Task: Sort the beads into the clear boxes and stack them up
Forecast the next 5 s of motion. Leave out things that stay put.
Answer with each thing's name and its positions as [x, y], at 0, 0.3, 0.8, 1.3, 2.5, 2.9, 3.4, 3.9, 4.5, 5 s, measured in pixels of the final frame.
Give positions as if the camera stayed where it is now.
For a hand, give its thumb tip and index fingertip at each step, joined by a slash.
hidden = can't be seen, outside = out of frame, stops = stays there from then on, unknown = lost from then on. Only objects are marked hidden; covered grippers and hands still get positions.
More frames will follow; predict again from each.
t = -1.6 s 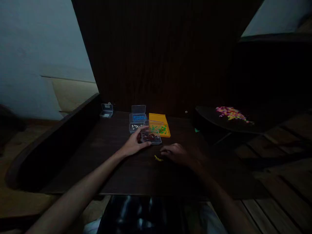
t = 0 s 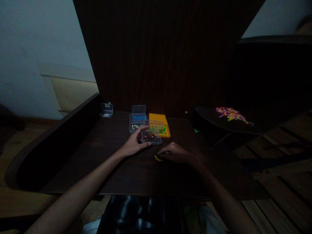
right hand: [162, 156]/[157, 156] [162, 154]/[160, 155] [159, 139]/[157, 139] [158, 139]/[155, 138] [161, 159]/[156, 158] [160, 158]/[158, 158] [159, 143]/[157, 142] [157, 137]/[157, 136] [158, 140]/[157, 140] [158, 140]/[156, 142]

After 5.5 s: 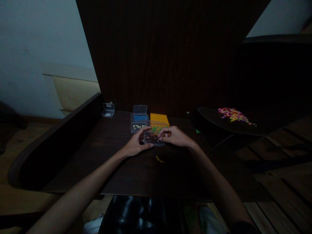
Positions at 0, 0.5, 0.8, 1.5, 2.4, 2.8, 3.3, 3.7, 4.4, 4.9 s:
right hand: [160, 139]/[159, 139] [156, 143]/[152, 142] [156, 144]/[152, 143] [170, 146]/[160, 146] [167, 147]/[158, 143] [165, 149]/[156, 146] [162, 150]/[157, 146] [162, 149]/[158, 146] [160, 154]/[155, 154] [159, 154]/[156, 155]

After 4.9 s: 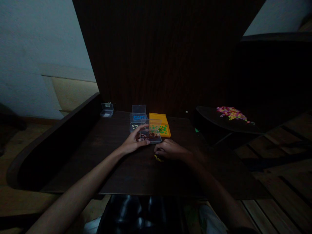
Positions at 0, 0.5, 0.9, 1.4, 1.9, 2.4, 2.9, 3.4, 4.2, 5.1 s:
right hand: [158, 153]/[156, 154] [158, 156]/[158, 155] [160, 146]/[160, 145] [157, 139]/[155, 138] [154, 139]/[152, 139] [153, 140]/[152, 140] [154, 139]/[150, 139] [155, 139]/[150, 138] [158, 140]/[151, 139] [156, 157]/[153, 158]

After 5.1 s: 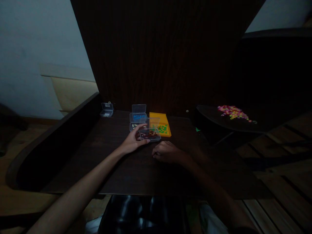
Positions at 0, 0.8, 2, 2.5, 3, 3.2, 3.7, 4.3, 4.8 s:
right hand: [156, 157]/[154, 158] [156, 142]/[152, 142] [158, 141]/[153, 141] [157, 148]/[153, 147] [156, 156]/[149, 159] [155, 156]/[151, 158] [159, 139]/[156, 139] stops

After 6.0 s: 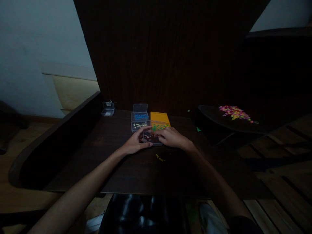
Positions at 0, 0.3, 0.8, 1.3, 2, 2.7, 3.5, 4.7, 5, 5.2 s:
right hand: [160, 138]/[156, 139] [161, 137]/[155, 137] [158, 159]/[154, 158] [156, 160]/[154, 161] [157, 161]/[153, 160] [158, 147]/[156, 146] [153, 142]/[150, 140] [161, 170]/[154, 165] [159, 169]/[152, 164] [157, 169]/[152, 165]

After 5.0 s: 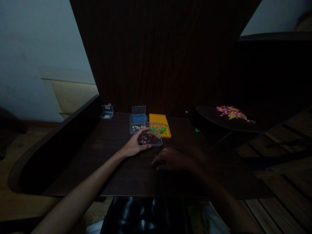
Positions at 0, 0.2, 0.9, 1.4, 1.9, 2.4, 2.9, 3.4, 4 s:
right hand: [158, 170]/[152, 166] [156, 171]/[152, 166] [154, 144]/[153, 142] [152, 145]/[150, 144] [152, 144]/[149, 140] [162, 160]/[159, 158] [161, 168]/[157, 166] [158, 158]/[156, 153] [152, 141]/[153, 141]

